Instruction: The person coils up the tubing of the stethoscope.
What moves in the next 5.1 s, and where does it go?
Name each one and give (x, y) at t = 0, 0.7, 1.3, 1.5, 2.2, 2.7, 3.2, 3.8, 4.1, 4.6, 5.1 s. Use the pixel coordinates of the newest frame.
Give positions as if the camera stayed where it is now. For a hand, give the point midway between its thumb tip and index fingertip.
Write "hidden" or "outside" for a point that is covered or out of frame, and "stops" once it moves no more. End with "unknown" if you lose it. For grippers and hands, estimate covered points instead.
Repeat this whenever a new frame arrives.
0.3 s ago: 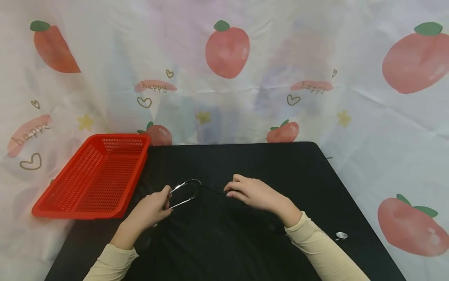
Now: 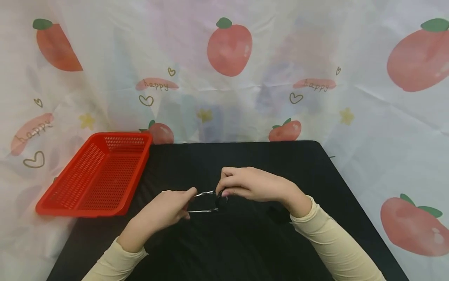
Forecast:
black and silver stethoscope: (220, 201) (209, 168) (200, 167) (222, 192) (215, 183) (207, 172) (235, 210) (208, 175) (200, 172) (232, 212) (200, 178)
left hand: (199, 209) (199, 192) (192, 185) (208, 206) (202, 209) (196, 194) (216, 220) (204, 198) (198, 191) (220, 223) (205, 198)
right hand: (229, 195) (223, 185) (237, 198) (238, 195) (239, 187) (243, 221) (240, 193) (230, 193) (247, 200) (235, 182) (235, 194)

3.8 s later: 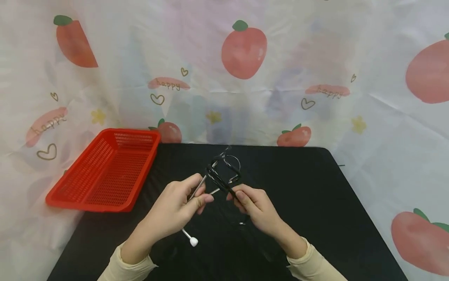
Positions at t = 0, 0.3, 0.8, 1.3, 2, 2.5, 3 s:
black and silver stethoscope: (219, 178) (211, 175) (244, 217) (211, 180) (227, 185) (238, 186) (240, 186)
left hand: (215, 201) (208, 193) (230, 228) (215, 201) (224, 200) (235, 203) (241, 203)
right hand: (240, 197) (258, 205) (248, 187) (246, 199) (245, 191) (256, 188) (270, 176)

